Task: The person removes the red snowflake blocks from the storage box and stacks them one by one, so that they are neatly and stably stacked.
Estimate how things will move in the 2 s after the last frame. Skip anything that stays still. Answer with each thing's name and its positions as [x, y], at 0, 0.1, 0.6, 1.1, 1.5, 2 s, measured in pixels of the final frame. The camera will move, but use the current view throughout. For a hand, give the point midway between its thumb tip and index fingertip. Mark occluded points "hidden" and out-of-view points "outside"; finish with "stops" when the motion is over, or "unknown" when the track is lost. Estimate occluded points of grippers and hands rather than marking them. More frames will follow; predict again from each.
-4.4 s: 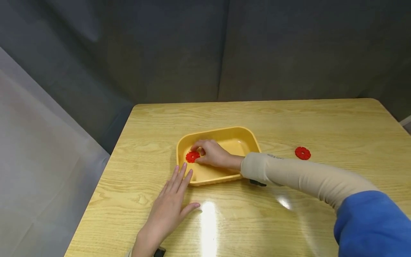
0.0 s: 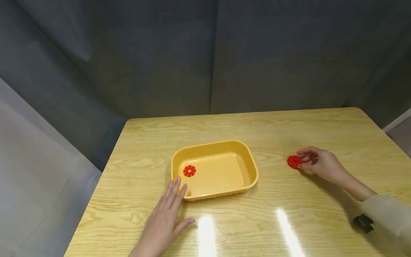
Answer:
right hand: [301, 160] [302, 160] [303, 160] [289, 149] [261, 146] [228, 149]

